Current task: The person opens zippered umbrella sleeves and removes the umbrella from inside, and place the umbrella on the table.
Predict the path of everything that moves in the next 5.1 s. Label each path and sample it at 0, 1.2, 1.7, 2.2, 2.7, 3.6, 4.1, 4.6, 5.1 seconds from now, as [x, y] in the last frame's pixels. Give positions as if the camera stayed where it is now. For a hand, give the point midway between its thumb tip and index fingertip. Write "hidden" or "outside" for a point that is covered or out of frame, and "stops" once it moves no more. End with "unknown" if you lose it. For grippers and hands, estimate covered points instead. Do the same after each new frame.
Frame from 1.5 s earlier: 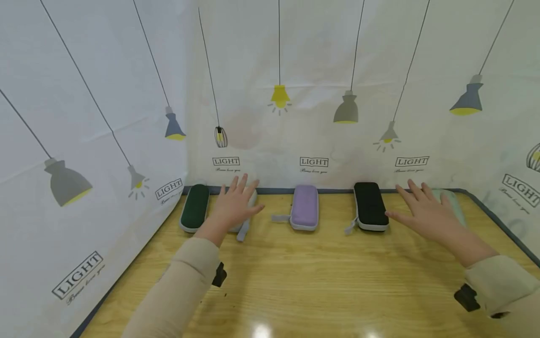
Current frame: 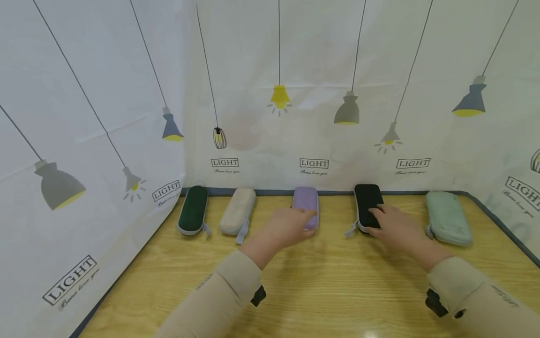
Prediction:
black zippered umbrella case: [370, 207] [368, 210] [368, 216] [369, 222] [368, 232] [348, 251] [335, 253] [332, 252] [329, 250]
left hand: [314, 219] [318, 223] [319, 228] [318, 231] [323, 233] [323, 243] [313, 245] [307, 254] [307, 257]
right hand: [363, 217] [357, 225] [363, 228] [374, 231] [378, 240] [360, 254] [347, 257] [353, 245] [361, 259]

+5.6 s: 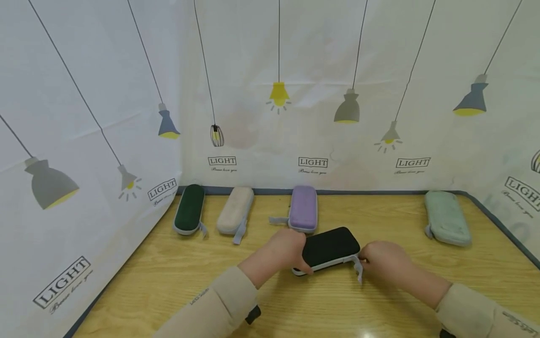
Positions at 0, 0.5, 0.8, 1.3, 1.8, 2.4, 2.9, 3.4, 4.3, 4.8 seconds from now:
black zippered umbrella case: [326, 250] [326, 252] [327, 254] [329, 257] [333, 259] [339, 259] [347, 260] [349, 260] [344, 259] [344, 259]
left hand: [304, 259] [304, 255] [305, 252] [306, 253] [311, 253] [316, 248] [323, 244] [329, 245] [353, 270] [352, 275]
right hand: [358, 261] [360, 264] [365, 266] [368, 261] [368, 251] [374, 253] [382, 269] [381, 278] [368, 288] [370, 284]

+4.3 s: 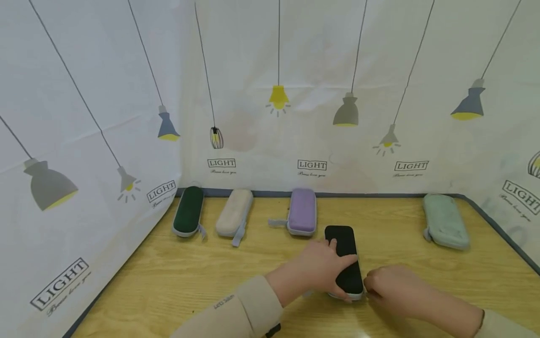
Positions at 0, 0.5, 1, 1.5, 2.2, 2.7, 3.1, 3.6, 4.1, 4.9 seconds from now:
left hand: [352, 273] [351, 278] [349, 281] [347, 288] [345, 272] [330, 267] [319, 252] [329, 255] [320, 259] [326, 254]
right hand: [367, 291] [369, 286] [367, 274] [370, 256] [371, 260] [372, 271] [366, 279] [359, 285] [371, 282] [375, 264]

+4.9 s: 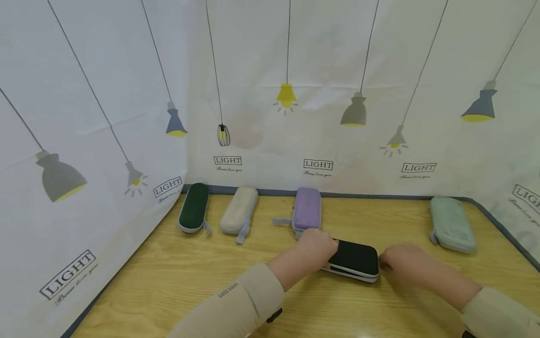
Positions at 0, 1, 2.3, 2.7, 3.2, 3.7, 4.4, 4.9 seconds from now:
left hand: [330, 253] [339, 246] [341, 236] [341, 238] unknown
right hand: [381, 265] [385, 296] [371, 303] [382, 293] [374, 278] [368, 263] [365, 251] [362, 252]

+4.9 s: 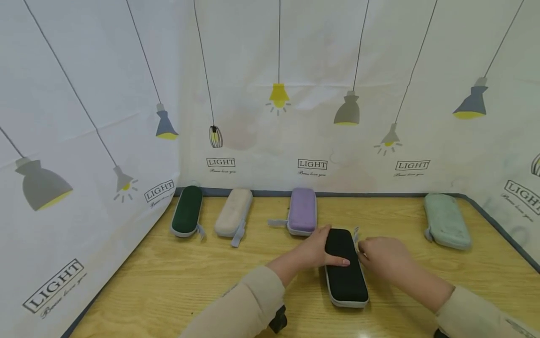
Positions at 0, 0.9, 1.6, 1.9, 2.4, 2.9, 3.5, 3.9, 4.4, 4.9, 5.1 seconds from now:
black zippered umbrella case: [344, 267] [344, 266] [345, 266] [345, 265] [349, 265] [357, 266] stops
black folded umbrella: hidden hidden hidden [338, 265] [338, 265] [346, 266] [354, 263] [358, 263] [369, 260] stops
left hand: [336, 237] [323, 246] [325, 260] [324, 262] [323, 263] [326, 263] [334, 256] [335, 255] [335, 255] [344, 276] [340, 280]
right hand: [358, 252] [336, 276] [332, 289] [338, 281] [351, 275] [347, 254] [347, 250] [351, 245] [348, 246] stops

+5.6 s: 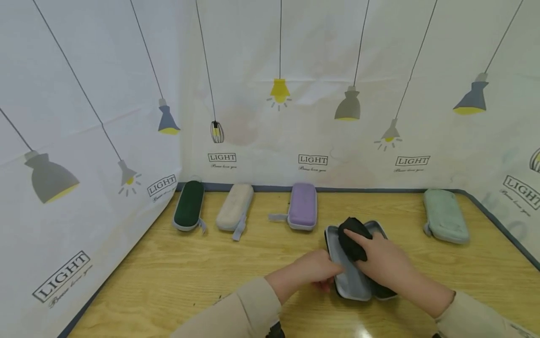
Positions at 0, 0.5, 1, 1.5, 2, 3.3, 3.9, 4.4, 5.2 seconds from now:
black zippered umbrella case: [360, 262] [358, 254] [351, 247] [351, 246] [351, 246] [353, 228] [353, 214] [355, 210] [357, 210]
black folded umbrella: [368, 254] [382, 232] [400, 239] [392, 246] [394, 246] [394, 227] [392, 216] [391, 209] [392, 206]
left hand: [333, 271] [330, 258] [326, 251] [324, 247] [330, 241] [334, 245] [337, 229] [340, 224] [340, 223]
right hand: [346, 243] [364, 219] [381, 221] [378, 229] [384, 239] [389, 240] [389, 228] [387, 220] [390, 215]

